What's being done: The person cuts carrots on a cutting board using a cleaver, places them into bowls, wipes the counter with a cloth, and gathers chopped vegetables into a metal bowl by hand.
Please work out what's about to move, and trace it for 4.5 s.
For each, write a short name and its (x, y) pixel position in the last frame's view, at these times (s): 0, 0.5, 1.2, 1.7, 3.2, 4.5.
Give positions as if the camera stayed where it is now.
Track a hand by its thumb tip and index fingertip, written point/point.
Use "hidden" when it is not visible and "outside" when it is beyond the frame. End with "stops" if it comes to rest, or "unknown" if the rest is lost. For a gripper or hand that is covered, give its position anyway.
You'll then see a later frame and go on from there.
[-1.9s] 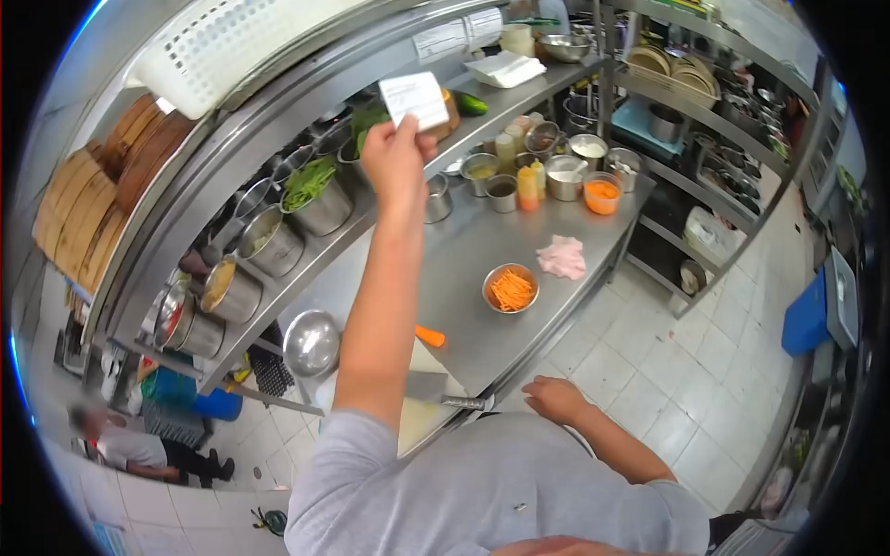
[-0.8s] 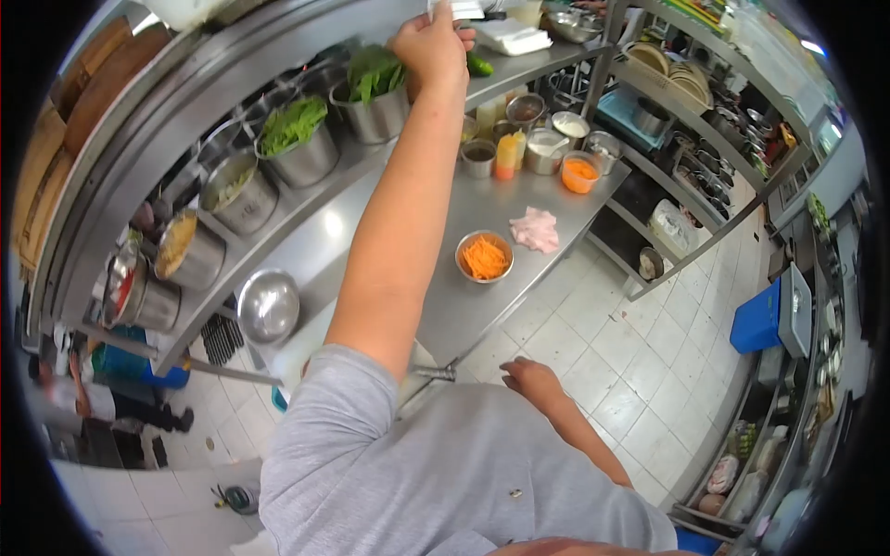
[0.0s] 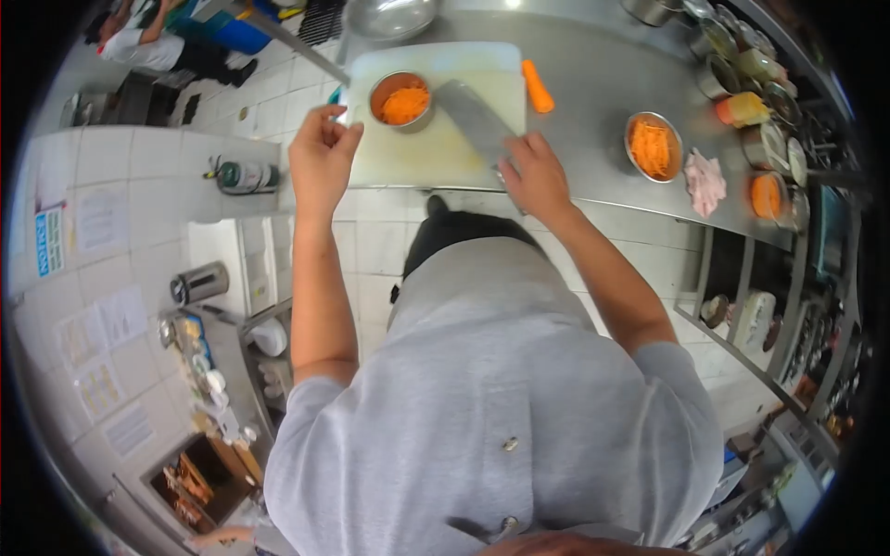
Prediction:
steel cleaver: (477, 122) (477, 122) (466, 116) (500, 141) (466, 113) (469, 120)
peeled carrot: (537, 88) (532, 95) (422, 146) (458, 138) stops
small steel bowl of julienned carrots: (400, 100) (384, 79) stops
left hand: (357, 128)/(345, 114) (385, 108)/(369, 101) (425, 164)/(424, 135) (459, 145)/(463, 130) (455, 140)/(463, 129) (452, 136)/(460, 125)
right hand: (506, 163)/(508, 145) (528, 105)/(547, 95) (456, 165)/(453, 137) (522, 196)/(528, 190) (487, 165)/(493, 158) (486, 162)/(493, 157)

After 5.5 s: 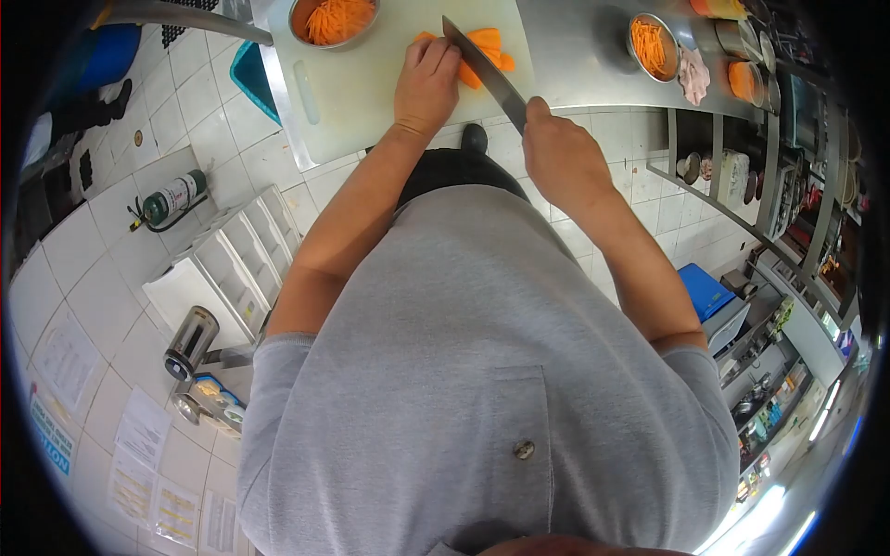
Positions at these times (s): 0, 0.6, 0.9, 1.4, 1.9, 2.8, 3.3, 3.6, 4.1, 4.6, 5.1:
steel cleaver: (485, 72) (467, 50) (478, 68) (474, 60) (448, 40) (454, 46) (444, 43) (454, 48) (442, 40) (453, 47) (468, 58)
peeled carrot: (453, 63) (456, 62) (455, 65) (451, 62) (453, 64) (447, 59) (446, 58) (456, 52) (467, 48) (469, 51) (450, 57)
left hand: (451, 69)/(459, 51) (441, 66)/(452, 49) (441, 65)/(452, 48) (438, 64)/(449, 48) (437, 68)/(449, 52) (431, 59)/(441, 45) (428, 57)/(437, 44) (420, 63)/(433, 42) (429, 61)/(437, 46) (434, 57)/(437, 48) (420, 60)/(429, 42)
right hand: (531, 138)/(540, 130) (522, 109)/(524, 101) (532, 133)/(534, 124) (527, 119)/(532, 110) (498, 99)/(500, 89) (508, 104)/(512, 94) (489, 97)/(492, 89) (509, 111)/(505, 94) (493, 106)/(491, 87) (498, 106)/(494, 94) (534, 122)/(530, 101)

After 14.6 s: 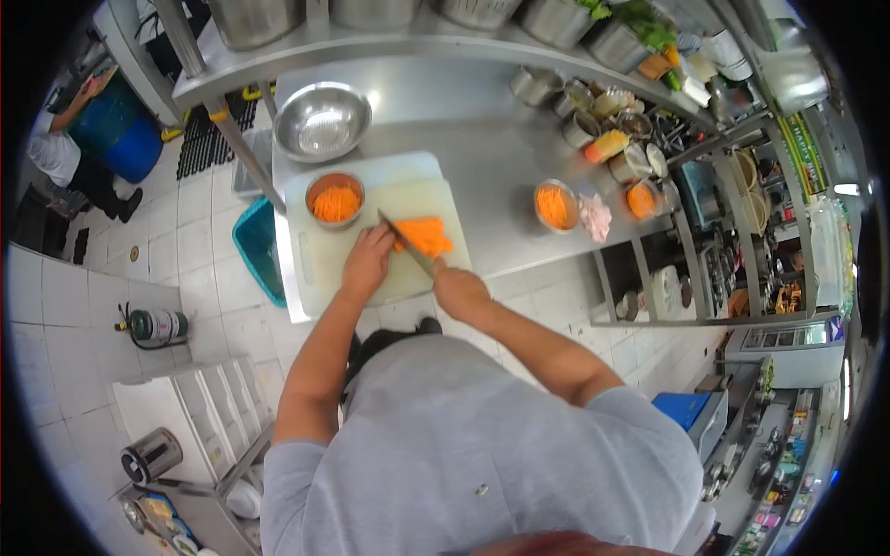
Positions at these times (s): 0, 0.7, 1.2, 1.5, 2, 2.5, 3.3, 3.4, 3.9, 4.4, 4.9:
steel cleaver: (407, 243) (419, 250) (405, 237) (414, 248) (411, 247) (403, 241) (396, 238) (400, 238) (479, 240) (464, 258) (471, 265)
left hand: (384, 251)/(393, 238) (389, 253)/(398, 242) (389, 252)/(397, 241) (388, 252)/(396, 240) (389, 252)/(396, 243) (387, 253)/(397, 241) (386, 252)/(394, 244) (387, 253)/(394, 244) (439, 255)/(420, 211) (440, 249)/(431, 215) (424, 205)/(422, 197)
right hand: (443, 282)/(443, 274) (459, 287)/(461, 278) (447, 270)/(446, 261) (454, 284)/(458, 276) (456, 280)/(456, 272) (447, 271)/(446, 261) (435, 270)/(436, 260) (440, 267)/(442, 257) (505, 279)/(507, 273) (496, 303)/(497, 298) (489, 307)/(494, 305)

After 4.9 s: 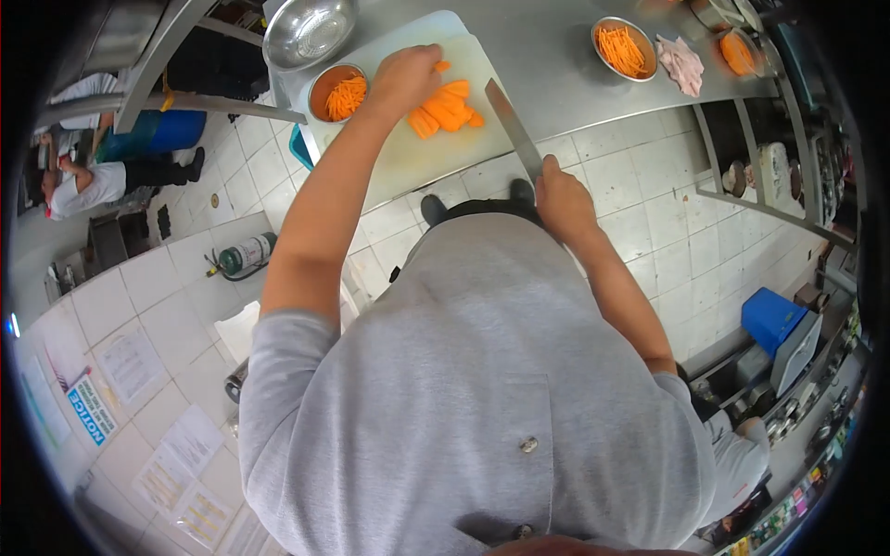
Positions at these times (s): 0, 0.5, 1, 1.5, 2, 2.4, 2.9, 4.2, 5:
steel cleaver: (513, 129) (509, 126) (517, 139) (507, 126) (511, 126) (500, 120) (498, 126) (489, 124) (461, 120)
peeled carrot: (444, 108) (448, 109) (435, 113) (449, 114) (438, 116) (445, 119) (443, 127) (434, 127) (431, 127)
left hand: (434, 71)/(431, 63) (434, 94)/(436, 82) (439, 68)/(430, 62) (437, 107)/(436, 96) (410, 131)/(422, 114) (457, 132)/(448, 99) (458, 142)/(454, 116) (456, 143)/(444, 109) (432, 134)/(440, 122)
right hand: (542, 180)/(550, 176) (542, 174)/(550, 167) (541, 189)/(551, 183) (538, 176)/(547, 168) (540, 177)/(549, 173) (535, 168)/(542, 155) (536, 172)/(545, 169) (530, 173)/(535, 169) (517, 172)/(512, 154)

